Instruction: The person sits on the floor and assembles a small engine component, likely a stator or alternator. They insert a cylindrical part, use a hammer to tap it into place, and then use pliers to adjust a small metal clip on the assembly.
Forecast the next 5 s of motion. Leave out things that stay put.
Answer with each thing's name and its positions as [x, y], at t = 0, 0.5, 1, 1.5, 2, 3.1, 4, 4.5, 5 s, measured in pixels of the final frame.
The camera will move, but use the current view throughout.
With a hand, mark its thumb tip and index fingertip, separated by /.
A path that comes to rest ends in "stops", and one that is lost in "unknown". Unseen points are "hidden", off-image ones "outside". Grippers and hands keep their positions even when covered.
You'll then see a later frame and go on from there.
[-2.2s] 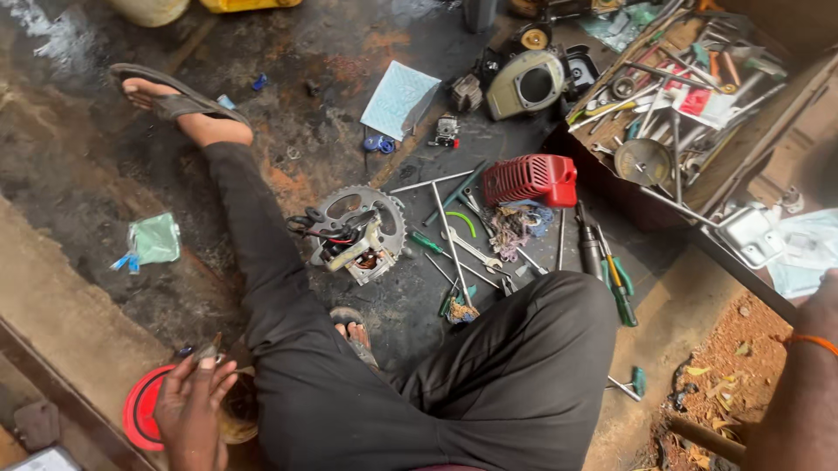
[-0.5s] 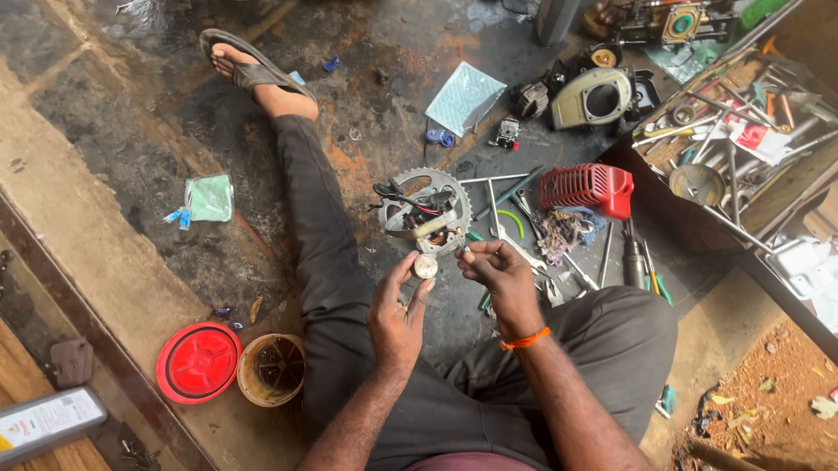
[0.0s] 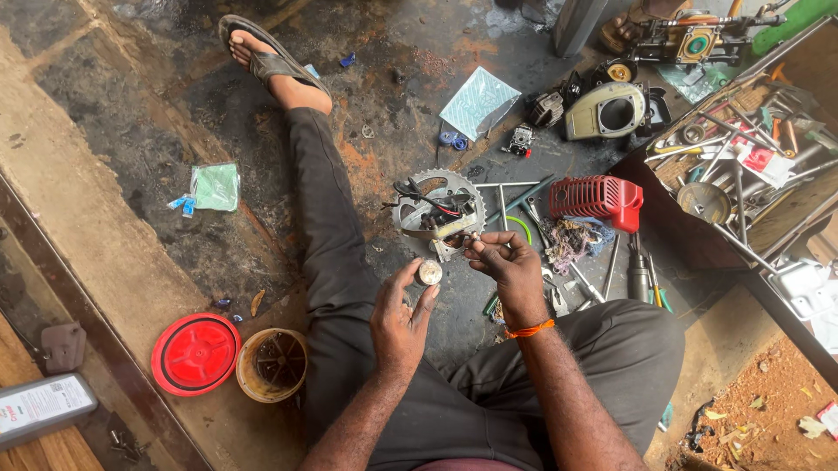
small engine crankcase assembly: [443, 220] [442, 219] [442, 219] [441, 219] [438, 213] [440, 212] [443, 208] [445, 193] [429, 167]
round silver piston: [429, 272] [427, 274] [434, 284] [442, 285] [475, 255] [487, 243] [483, 226] hidden hidden
left hand: [434, 291]/[418, 264] [434, 290]/[415, 264] [438, 301]/[422, 276] [446, 301]/[432, 276] [477, 270]/[463, 238] [484, 260]/[477, 229] [482, 245]/[472, 218] [481, 209]/[472, 185] [416, 115]/[423, 118]
right hand: [481, 244]/[483, 239] [477, 248]/[481, 242] [480, 247]/[483, 241] [478, 243]/[483, 231] [490, 242]/[483, 234] [509, 241]/[487, 234] [477, 256]/[475, 241] [473, 239]/[480, 215] [454, 180]/[459, 163]

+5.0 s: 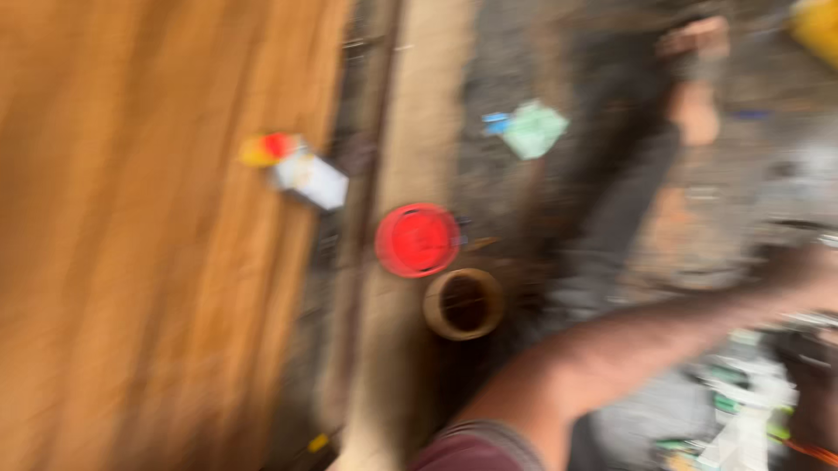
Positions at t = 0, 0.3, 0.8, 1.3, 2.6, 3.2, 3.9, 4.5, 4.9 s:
small engine crankcase assembly: [818, 308] outside [743, 354] [741, 355] [736, 350] [735, 347] [730, 346] [726, 326] [724, 328]
left hand: outside outside [760, 322]/[763, 331] [741, 322]/[749, 331] [711, 319]/[715, 327] [699, 318]/[702, 322] [682, 316]/[686, 324] [676, 315]/[682, 324] [674, 326]/[683, 332]
right hand: [826, 342]/[837, 327] outside [766, 386]/[764, 376] [769, 393]/[767, 376] [760, 375]/[776, 365] [758, 375]/[775, 366] [755, 376]/[774, 366] [703, 352]/[730, 338] [706, 357]/[735, 341]

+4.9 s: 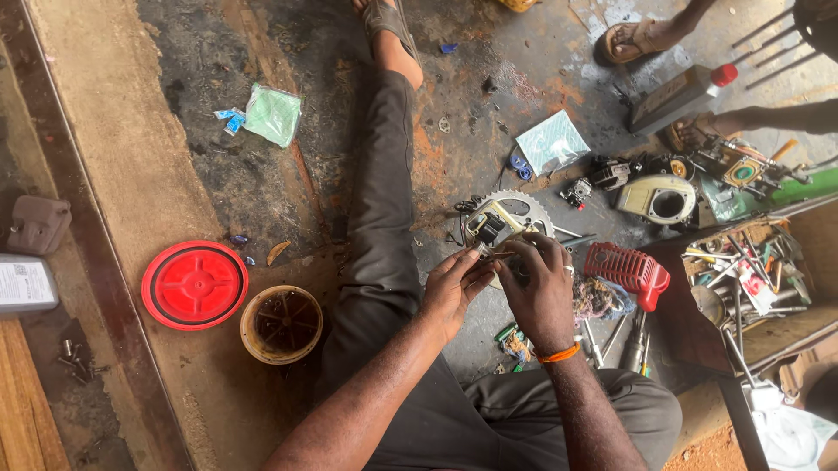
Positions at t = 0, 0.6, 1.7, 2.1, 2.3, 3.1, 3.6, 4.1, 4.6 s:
small cylindrical metal pin: hidden hidden hidden [46, 343] [52, 339] [369, 192] [621, 76] [611, 71] hidden
left hand: [471, 252]/[480, 252] [477, 257]/[482, 252] [331, 247]/[334, 238] [38, 335]/[32, 336] [47, 330]/[31, 336] [428, 130]/[434, 130] [627, 68]/[630, 69] [630, 56]/[621, 62] [379, 268]/[331, 251]
right hand: [497, 268]/[508, 246] [487, 273]/[503, 243] [490, 265]/[491, 239] [489, 265]/[495, 246] [488, 264]/[494, 246] [474, 266]/[482, 242] stops

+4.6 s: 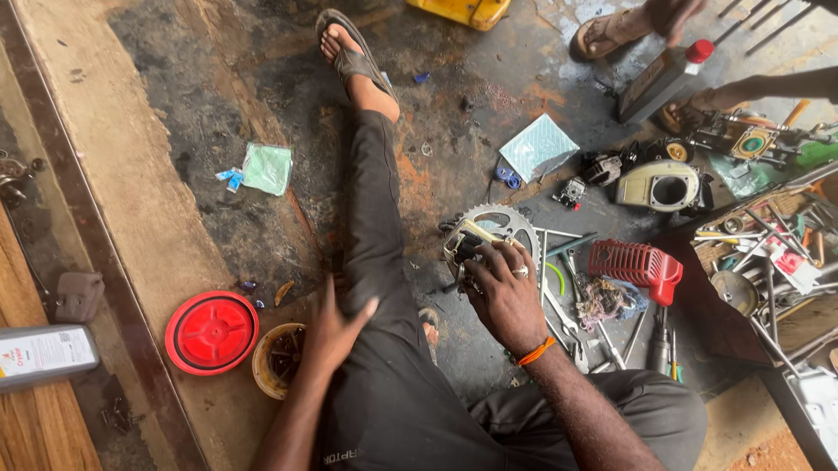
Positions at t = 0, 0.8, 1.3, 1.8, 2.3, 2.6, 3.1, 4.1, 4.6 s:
small engine crankcase assembly: [477, 254] [473, 255] [472, 255] [472, 252] [472, 251] [471, 253] [463, 251] [486, 239] [493, 239]
left hand: [380, 299]/[337, 287] [379, 356]/[369, 314] [382, 298]/[370, 283] [453, 263]/[465, 259] [460, 271]/[465, 266] [458, 272]/[469, 265] [459, 276]/[467, 269] [486, 253]/[488, 252] [481, 257]/[484, 254]
right hand: [466, 287]/[468, 264] [463, 289]/[467, 264] [462, 290]/[466, 265] [466, 290]/[465, 261] [465, 291]/[464, 259] [467, 291]/[463, 260] [462, 293]/[464, 248] [506, 268]/[494, 209] [523, 278]/[532, 215]

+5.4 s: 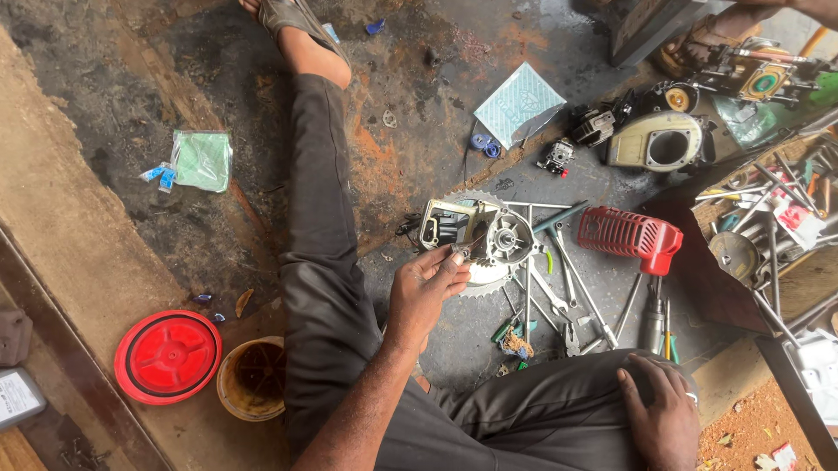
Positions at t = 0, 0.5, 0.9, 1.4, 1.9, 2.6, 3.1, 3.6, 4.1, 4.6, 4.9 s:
right hand: [622, 376]/[634, 356] [618, 369]/[632, 353] [633, 371]/[661, 359] [651, 387]/[712, 380] [651, 386]/[710, 382] [652, 383]/[706, 380] [652, 383]/[706, 379] [651, 383]/[703, 380] [653, 383]/[704, 379] [636, 384]/[701, 373] [625, 346]/[613, 318]

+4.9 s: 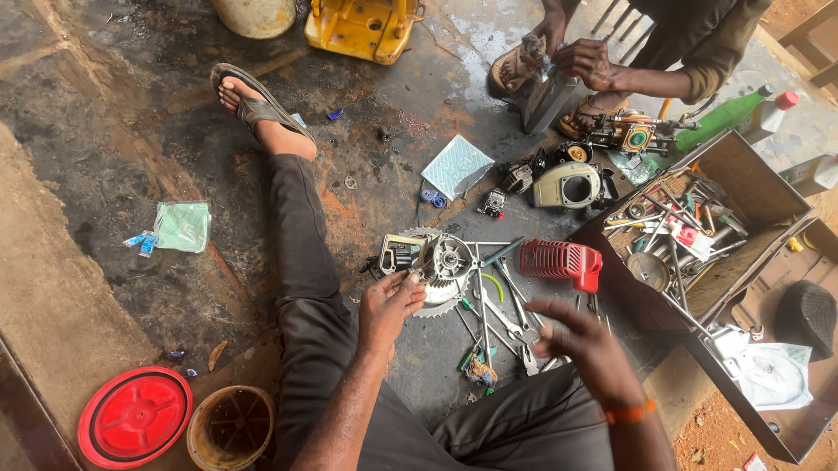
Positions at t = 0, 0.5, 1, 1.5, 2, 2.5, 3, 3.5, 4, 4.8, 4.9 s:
small cylindrical metal pin: hidden hidden hidden [560, 295] [548, 314] [536, 334] [523, 356] [551, 420] [532, 400] [510, 375] hidden
right hand: [550, 328]/[541, 312] [565, 207]/[558, 211] [600, 185]/[619, 169] [573, 302]/[559, 285] [558, 386]/[550, 380] outside [537, 354]/[517, 350] [557, 382]/[532, 385] [567, 399]/[544, 411] [519, 377]/[503, 370] [513, 378]/[507, 364]

